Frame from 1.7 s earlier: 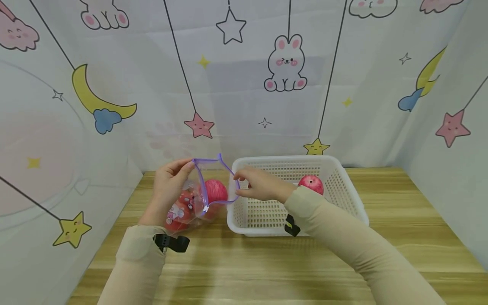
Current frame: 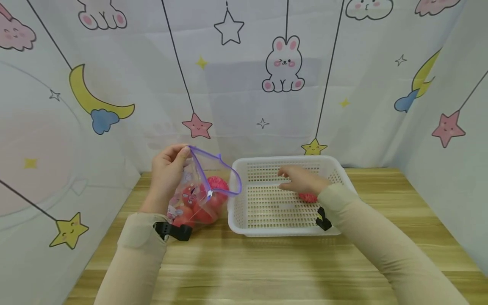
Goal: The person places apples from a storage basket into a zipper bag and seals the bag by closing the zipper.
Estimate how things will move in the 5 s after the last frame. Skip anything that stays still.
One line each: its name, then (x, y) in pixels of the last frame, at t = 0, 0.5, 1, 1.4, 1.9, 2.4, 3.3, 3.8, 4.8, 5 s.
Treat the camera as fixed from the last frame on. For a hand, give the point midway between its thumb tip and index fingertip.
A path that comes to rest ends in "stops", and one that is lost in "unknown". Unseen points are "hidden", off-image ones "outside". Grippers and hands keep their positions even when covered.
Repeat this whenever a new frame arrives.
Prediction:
red apple: (308, 195) (308, 195) (307, 191) (308, 189) (308, 190) (314, 190) (316, 190) (317, 191) (309, 185) (307, 184)
left hand: (187, 147) (187, 150) (185, 155) (183, 157) (185, 158) (188, 160) (181, 164) stops
right hand: (273, 180) (284, 181) (291, 182) (295, 183) (299, 185) (298, 186) (297, 186) (298, 187) (293, 184) (291, 183)

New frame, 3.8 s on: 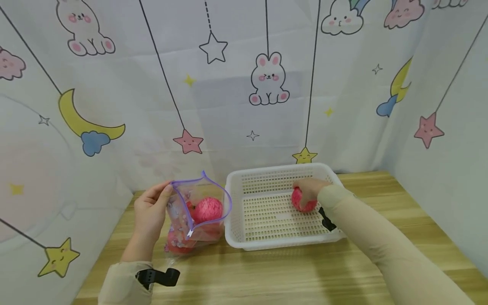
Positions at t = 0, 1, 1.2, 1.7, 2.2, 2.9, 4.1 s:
red apple: (303, 199) (298, 196) (296, 195) (293, 194) (292, 193) (284, 191) (268, 191)
right hand: (291, 196) (287, 193) (285, 192) (284, 192) (282, 191) (276, 191) (259, 191)

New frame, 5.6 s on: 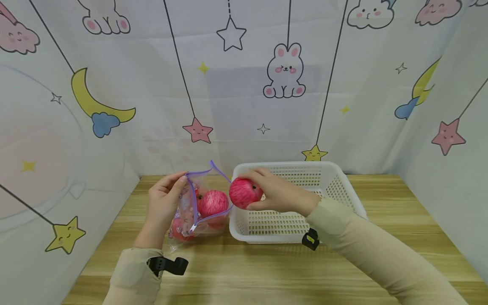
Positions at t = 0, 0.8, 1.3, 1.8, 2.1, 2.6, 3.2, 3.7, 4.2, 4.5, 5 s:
red apple: (246, 193) (225, 192) (215, 195) (212, 192) (211, 187) (210, 187) (207, 187) (208, 193) (213, 202) stops
left hand: (183, 174) (185, 173) (187, 173) (189, 173) (186, 177) (198, 220) (196, 222) (195, 216) stops
right hand: (238, 193) (219, 192) (210, 192) (205, 187) (206, 182) (205, 182) (204, 184) (205, 186) (213, 181) (216, 174) (215, 163)

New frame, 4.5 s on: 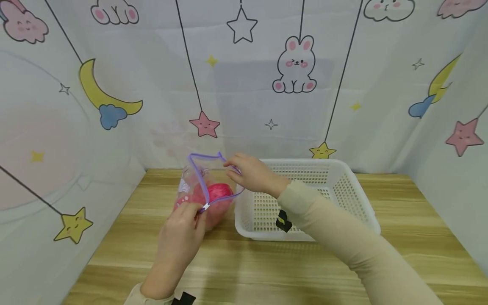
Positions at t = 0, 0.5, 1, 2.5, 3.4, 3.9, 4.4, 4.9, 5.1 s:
clear zipper bag with purple seal: (207, 194) (208, 193) (210, 192) (200, 195) (205, 193) (219, 192) (236, 189) (247, 188) (251, 189)
red apple: (219, 197) (219, 197) (219, 197) (212, 194) (217, 188) (230, 187) (246, 186) (257, 185) (261, 185)
white plastic basket: (305, 200) (305, 200) (305, 200) (305, 200) (305, 200) (323, 204) (340, 206) (352, 209) (356, 210)
left hand: (200, 211) (199, 212) (199, 211) (158, 188) (152, 177) (166, 172) (184, 165) (196, 163) (200, 163)
right hand: (222, 169) (221, 158) (221, 158) (242, 157) (255, 159) (269, 160) (286, 161) (299, 163) (303, 163)

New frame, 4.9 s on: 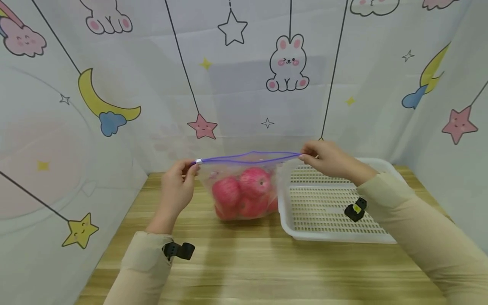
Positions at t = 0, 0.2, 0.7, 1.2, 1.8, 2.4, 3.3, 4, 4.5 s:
clear zipper bag with purple seal: (246, 186) (250, 187) (254, 188) (255, 188) (254, 191) (253, 192) (253, 194) stops
red apple: (255, 182) (258, 182) (262, 183) (267, 184) (262, 188) stops
left hand: (194, 164) (199, 164) (204, 166) (208, 168) (211, 171) (214, 173) (216, 173) stops
right hand: (295, 159) (300, 159) (306, 159) (306, 158) (303, 158) (285, 158) (233, 165) (218, 170) (216, 173)

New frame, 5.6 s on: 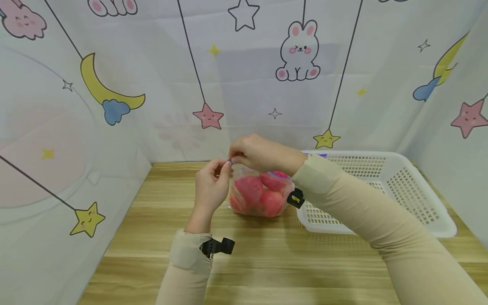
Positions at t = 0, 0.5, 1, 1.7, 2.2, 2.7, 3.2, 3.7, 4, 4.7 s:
right hand: (228, 163) (231, 163) (234, 163) (236, 162) (239, 162) (241, 162) (243, 162) (245, 161) stops

